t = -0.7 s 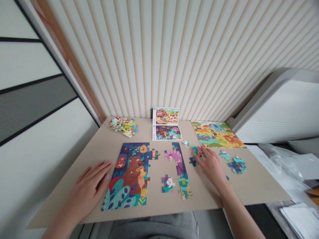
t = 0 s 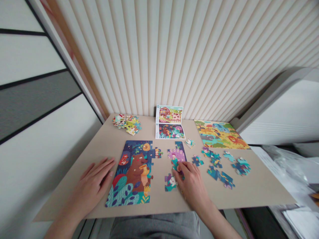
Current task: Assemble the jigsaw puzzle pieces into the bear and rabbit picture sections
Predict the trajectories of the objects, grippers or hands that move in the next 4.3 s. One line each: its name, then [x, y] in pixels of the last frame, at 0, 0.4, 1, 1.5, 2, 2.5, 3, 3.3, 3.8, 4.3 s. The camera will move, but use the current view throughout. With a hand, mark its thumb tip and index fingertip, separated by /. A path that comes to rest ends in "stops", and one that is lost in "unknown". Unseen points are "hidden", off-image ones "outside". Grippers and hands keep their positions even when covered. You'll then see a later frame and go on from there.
teal and pink puzzle piece: [176, 163] [175, 164] [174, 168] [186, 166] [219, 171] [212, 172] stops
dark teal leaf-patterned puzzle piece: [207, 152] [207, 152] [207, 152] [207, 152] [207, 152] [207, 152] [207, 152] [183, 166] [177, 166] [177, 166]
right hand: [175, 170]/[176, 168] [175, 171]/[176, 168] [182, 171]/[177, 164] [194, 169]/[191, 162] [223, 172]/[221, 167] [212, 161]/[211, 155] [208, 157]/[208, 149] [186, 172]/[187, 162] [179, 172]/[181, 162] [178, 173]/[178, 161]

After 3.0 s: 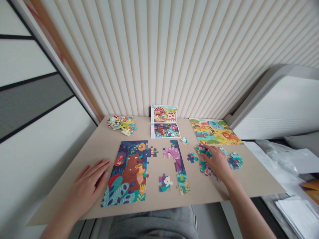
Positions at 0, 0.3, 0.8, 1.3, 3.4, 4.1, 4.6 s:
dark teal leaf-patterned puzzle piece: [201, 149] [178, 163] [171, 164] [171, 164] [203, 152] stops
light blue puzzle piece: [223, 151] [223, 151] [223, 151] [223, 151] [224, 152] [177, 171] [170, 170]
right hand: [202, 153]/[203, 146] [181, 169]/[181, 159] [174, 169]/[176, 160] [173, 171]/[173, 159] [222, 154]/[223, 149] [182, 176]/[175, 163] [173, 179]/[171, 167]

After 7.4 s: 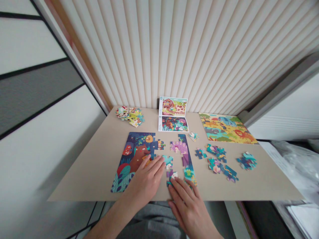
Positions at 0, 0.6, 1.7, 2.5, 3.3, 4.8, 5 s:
light blue puzzle piece: [168, 161] [167, 161] [165, 166] [165, 170] [165, 168] [170, 164] [170, 164]
left hand: [161, 174]/[167, 165] [159, 176]/[168, 167] [159, 166]/[167, 163] [159, 171]/[166, 168] [159, 169]/[165, 166] [165, 167]/[169, 165] [165, 168]/[169, 165]

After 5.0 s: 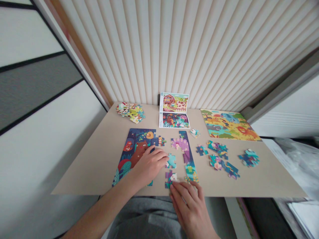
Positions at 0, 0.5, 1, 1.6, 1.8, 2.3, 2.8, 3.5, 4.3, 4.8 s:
light blue puzzle piece: [171, 161] [171, 162] [172, 164] [173, 164] [173, 164] [174, 166] [176, 167] [174, 166] [171, 166] [170, 166]
purple rabbit-head puzzle piece: [171, 179] [172, 186] [172, 182] [172, 181] [172, 182] [173, 180] [177, 183] [175, 181] [171, 181] [171, 182]
left hand: [166, 164]/[170, 161] [166, 166]/[169, 163] [168, 167]/[172, 164] [168, 168]/[172, 164] [169, 169]/[172, 165] [169, 170]/[173, 166] [172, 174]/[175, 168] [172, 178]/[175, 166] [166, 178]/[170, 164] [164, 178]/[170, 164]
right hand: [174, 195]/[169, 188] [182, 205]/[173, 194] [180, 197]/[172, 190] [180, 197]/[171, 188] [183, 201]/[172, 190] [182, 197]/[171, 186] [185, 201]/[177, 192] [182, 200]/[174, 190] [178, 201]/[170, 193] [228, 179]/[225, 170]

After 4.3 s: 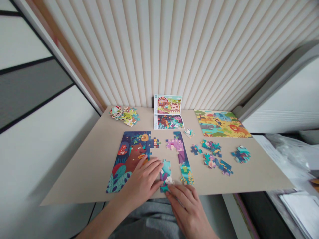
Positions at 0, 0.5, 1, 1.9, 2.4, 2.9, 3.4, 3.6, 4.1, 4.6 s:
white and teal rabbit-body puzzle piece: [188, 133] [188, 133] [188, 133] [188, 132] [187, 132] [181, 165] [175, 180] stops
left hand: [162, 179]/[165, 166] [160, 179]/[165, 165] [112, 164]/[113, 153] [113, 160]/[115, 152] [114, 161]/[115, 153] [128, 174]/[133, 166] [163, 196]/[166, 194] [163, 194]/[166, 193] [160, 197]/[164, 192] [163, 201]/[167, 192]
right hand: [174, 202]/[165, 194] [221, 176]/[219, 168] [212, 163]/[211, 154] [191, 137]/[191, 133] [186, 136]/[188, 131] [189, 171]/[183, 154] [184, 187]/[175, 171] [182, 188]/[175, 174] [180, 190]/[175, 176] [179, 189]/[174, 174]

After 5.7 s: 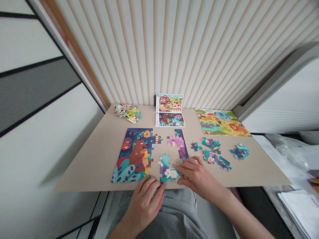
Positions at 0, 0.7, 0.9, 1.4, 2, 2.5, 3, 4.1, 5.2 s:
left hand: [161, 191]/[167, 185] [177, 195]/[178, 181] [176, 195]/[178, 181] [176, 193]/[177, 179] [175, 193]/[177, 180] [176, 193]/[178, 179] [176, 194]/[178, 179] [161, 179]/[163, 166] [120, 162]/[120, 150]
right hand: [178, 181]/[174, 169] [180, 184]/[177, 166] [187, 180]/[184, 167] [189, 179]/[185, 170] [189, 179]/[184, 170] [189, 179]/[185, 171] [188, 178]/[181, 172] [195, 187]/[191, 174] [198, 153]/[198, 147]

